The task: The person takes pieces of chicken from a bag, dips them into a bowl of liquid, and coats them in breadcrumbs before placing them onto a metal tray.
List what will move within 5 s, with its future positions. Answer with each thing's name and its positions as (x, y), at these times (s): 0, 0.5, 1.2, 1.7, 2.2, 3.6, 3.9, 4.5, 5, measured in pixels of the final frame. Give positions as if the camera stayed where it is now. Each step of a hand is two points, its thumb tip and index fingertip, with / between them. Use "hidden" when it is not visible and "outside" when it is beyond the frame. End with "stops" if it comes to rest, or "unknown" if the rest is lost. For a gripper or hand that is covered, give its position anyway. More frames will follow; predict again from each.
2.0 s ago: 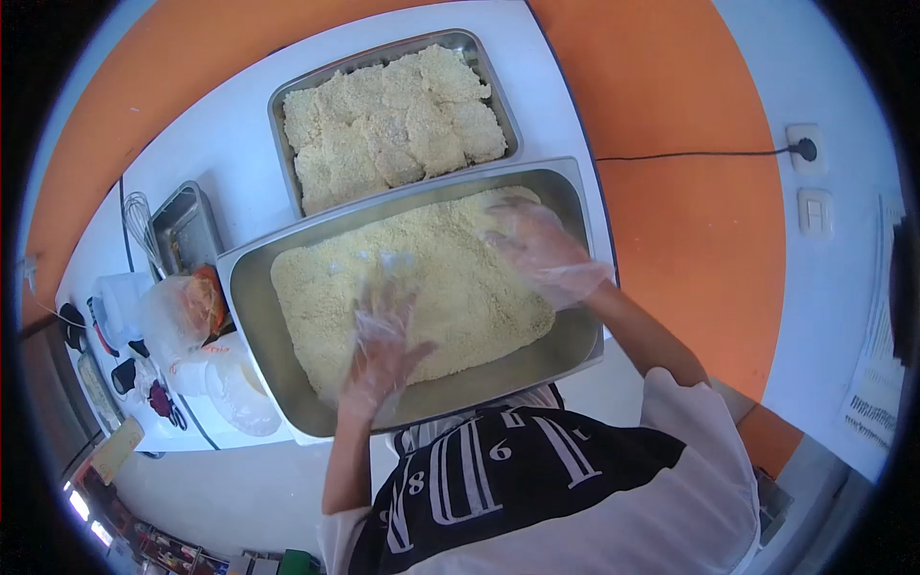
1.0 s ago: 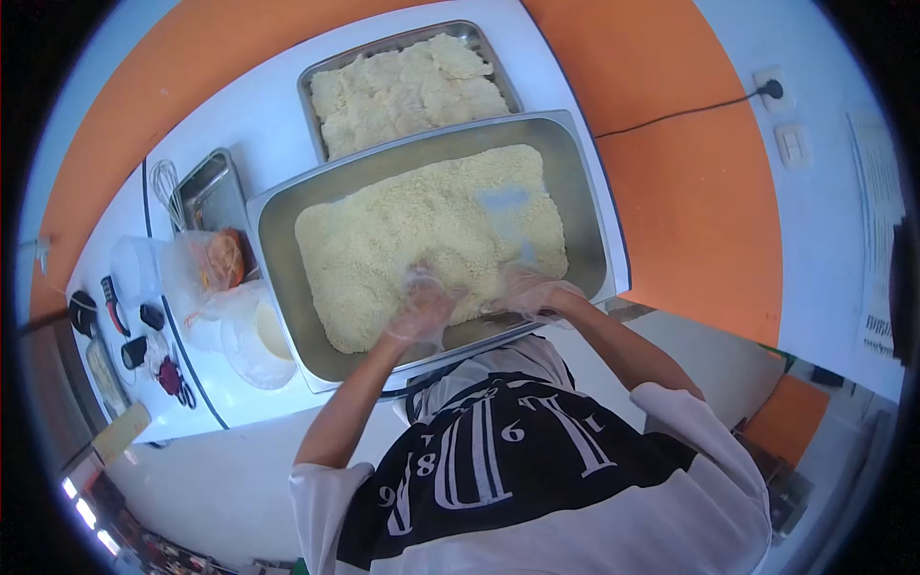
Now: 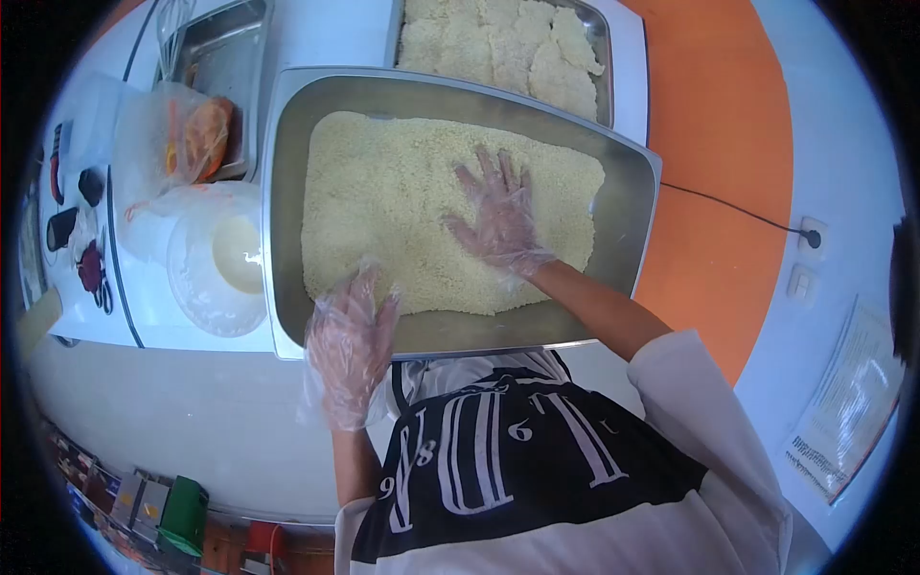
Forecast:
breaded chicken piece: hidden hidden hidden hidden (491, 209) (453, 201) (453, 201) (453, 201) hidden
left hand: (386, 296)/(370, 264) (390, 308)/(377, 279) (393, 311)/(376, 280) (389, 309)/(374, 281) (389, 302)/(373, 280) (430, 285)/(424, 235) (435, 237)/(434, 216) (399, 257)/(407, 239) (416, 237)/(407, 205)
right hand: (448, 215)/(460, 162) (441, 184)/(469, 135) (451, 196)/(472, 150) (465, 220)/(483, 170) (486, 232)/(497, 181) (449, 272)/(455, 257) (433, 250)/(428, 234) (463, 270)/(482, 229) (489, 223)/(480, 189)

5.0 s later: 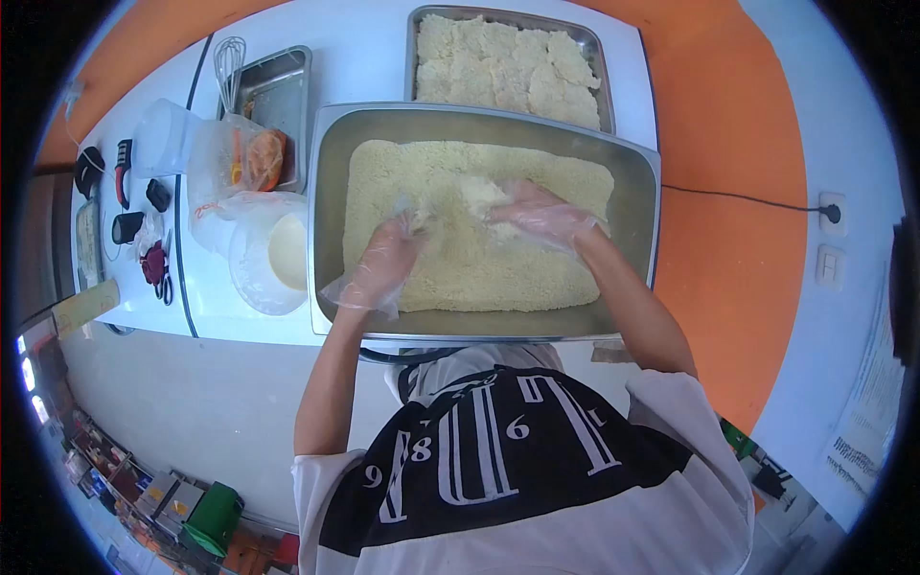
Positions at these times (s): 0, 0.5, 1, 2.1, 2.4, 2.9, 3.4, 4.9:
breaded chicken piece: hidden hidden hidden hidden hidden (449, 191) (532, 183) (572, 83)
left hand: (431, 235)/(427, 212) (397, 285)/(387, 248) (406, 288)/(396, 255) (408, 285)/(398, 254) (403, 279)/(399, 251) (383, 276)/(375, 271) (384, 272)/(377, 274) (410, 257)/(387, 236)
right hand: (485, 217)/(483, 193) (411, 219)/(406, 171) (451, 242)/(439, 190) (416, 226)/(425, 168) (419, 193)/(432, 148) (465, 206)/(454, 184) (555, 199)/(532, 162) (611, 76)/(605, 77)

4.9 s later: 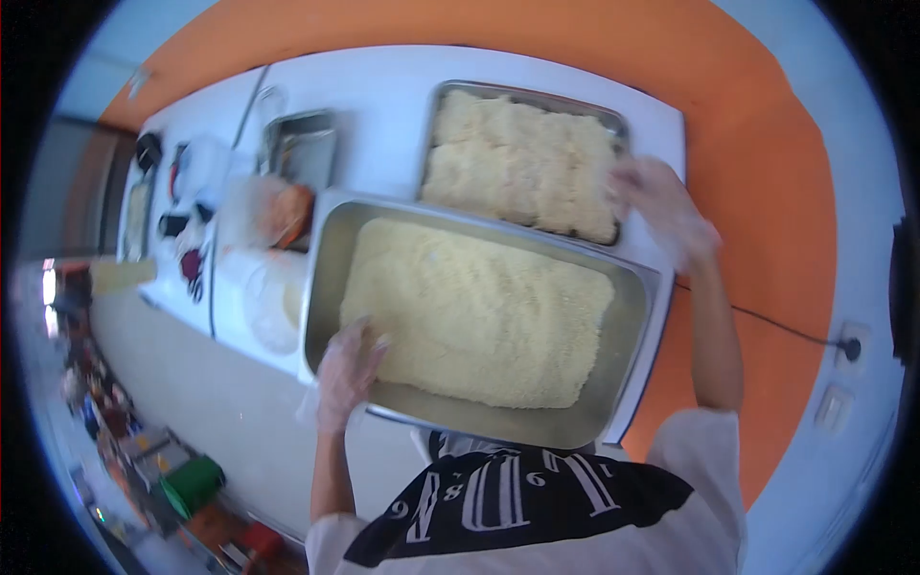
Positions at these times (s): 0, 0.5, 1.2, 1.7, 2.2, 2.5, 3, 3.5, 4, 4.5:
left hand: (383, 342)/(368, 318) (421, 332)/(407, 280) (410, 291)/(413, 281) (505, 331)/(506, 284) (418, 372)/(446, 325) (535, 402)/(569, 369) (486, 284)/(512, 270) (450, 358)/(493, 344) (412, 425)/(427, 415) (472, 351)/(497, 320)
right hand: (613, 186)/(609, 185) (506, 342)/(512, 318) (390, 327)/(432, 301) (577, 351)/(591, 331) (572, 367)/(568, 348) (583, 369)/(584, 349) (503, 363)/(516, 319) (509, 309)/(563, 299) (506, 346)/(544, 323) (518, 369)/(550, 345)

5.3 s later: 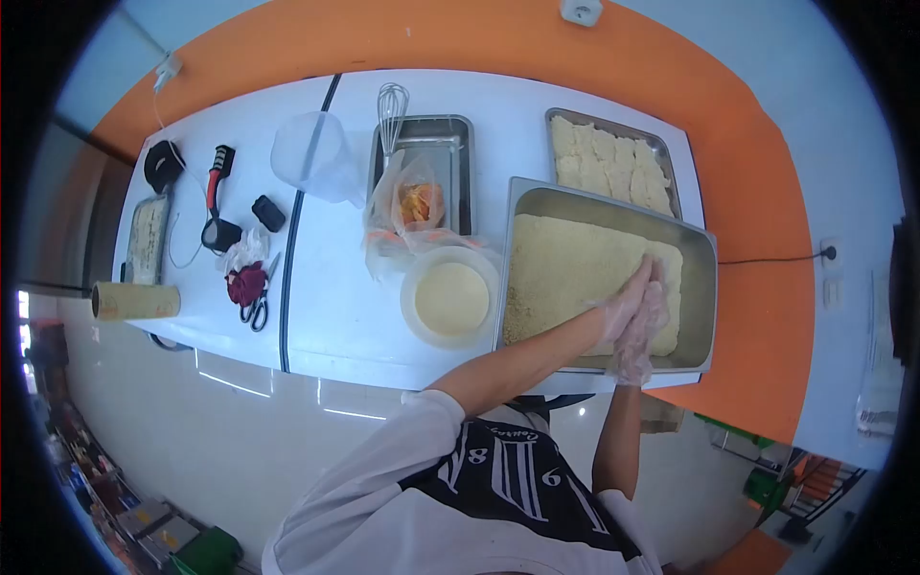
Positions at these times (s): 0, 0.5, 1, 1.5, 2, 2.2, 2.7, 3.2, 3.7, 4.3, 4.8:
orange marinated chicken piece: hidden hidden hidden hidden hidden hidden (408, 223) (411, 227) (417, 218) (421, 206) (422, 198)
left hand: (650, 267)/(666, 280) (614, 186)/(611, 172) (585, 166)/(589, 153) (648, 277)/(659, 276) (320, 320)/(325, 314) (342, 348)/(331, 337) (375, 336)/(358, 318) (377, 333)/(362, 315) (380, 333)/(364, 314) (380, 334)/(365, 317) (416, 221)/(396, 179)
right hand: (670, 280)/(673, 259) (621, 299)/(653, 272) (606, 310)/(606, 293) (660, 265)/(673, 254) (416, 207)/(417, 207) (403, 216)/(407, 212) (419, 199)/(419, 192) (417, 205)/(419, 199) (417, 209)/(421, 200) (417, 185)/(429, 176) (424, 182)/(426, 175)

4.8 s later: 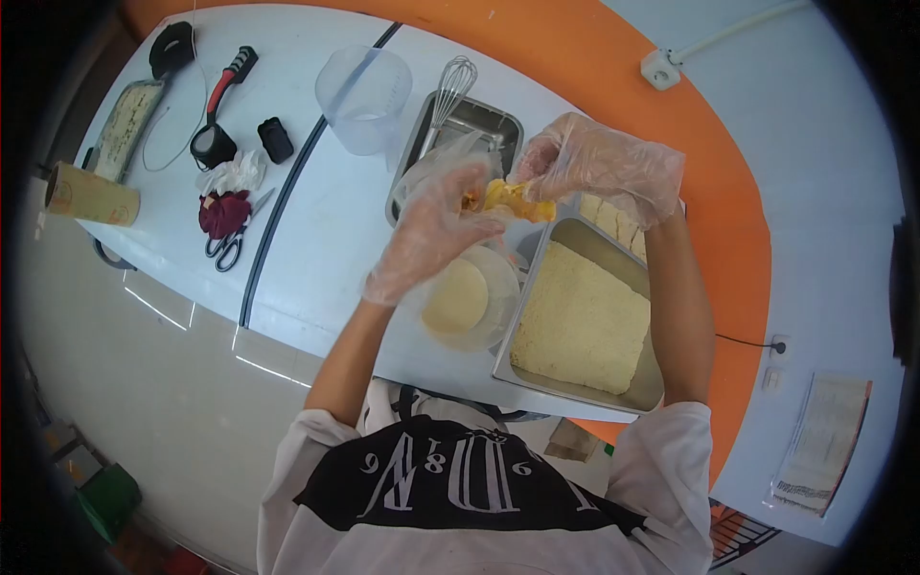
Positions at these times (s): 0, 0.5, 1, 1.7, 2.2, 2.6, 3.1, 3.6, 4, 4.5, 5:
orange marinated chicken piece: (515, 201) (481, 185) (498, 183) (470, 244) (464, 253) (463, 261) (499, 317) (499, 308) (503, 279) (510, 277) (508, 286)
left hand: (494, 219)/(483, 166) (489, 176)/(486, 165) (486, 201)/(480, 176) (438, 222)/(474, 210) (479, 269)/(471, 226) (462, 251)/(465, 222) (503, 309)/(509, 297) (496, 300)/(504, 295) (494, 293)/(490, 274) (497, 291)/(487, 261) (470, 256)/(487, 263)
right hand: (539, 190)/(532, 181) (510, 149)/(496, 143) (516, 161)/(510, 154) (491, 311)/(466, 288) (489, 289)/(486, 278) (489, 289)/(488, 282) (530, 293)/(527, 276) (530, 282)/(534, 272) (546, 263)/(545, 254) (554, 266)/(548, 260) (553, 272)/(542, 264)

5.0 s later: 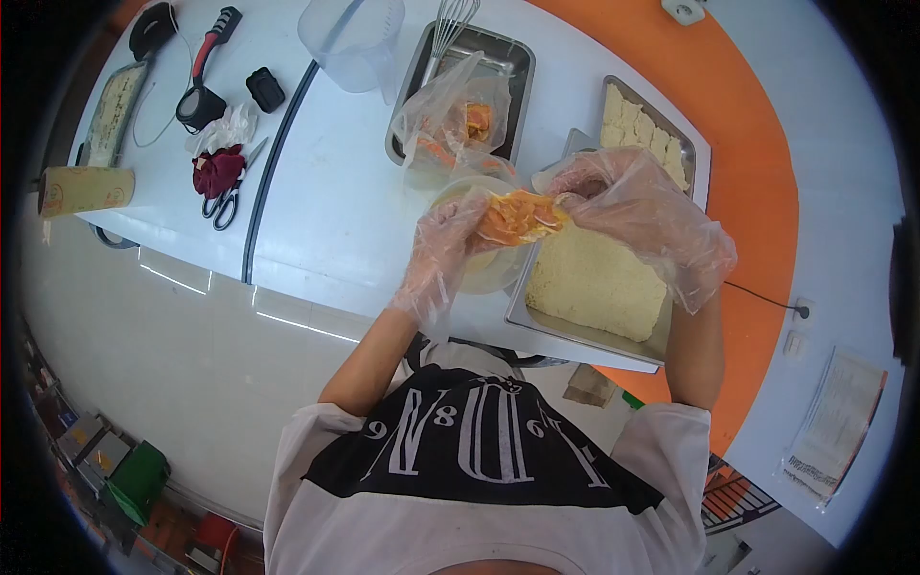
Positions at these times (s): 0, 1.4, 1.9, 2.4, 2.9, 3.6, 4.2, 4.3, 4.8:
orange marinated chicken piece: (519, 218) (461, 218) (459, 222) (458, 237) (458, 233) (455, 230) (485, 197) (478, 209) (483, 199)
left hand: (475, 186)/(496, 195) (355, 245)/(379, 237) (356, 237)/(381, 229) (358, 232)/(382, 225) (360, 230)/(385, 224) (358, 233)/(382, 226) stops
right hand: (570, 202)/(557, 193) (452, 247)/(453, 247) (450, 248)/(454, 247) (476, 219)/(477, 218) (465, 229)/(466, 228) (468, 223)/(479, 224) (503, 195)/(513, 192) (481, 218)/(483, 215) (506, 195)/(515, 188)

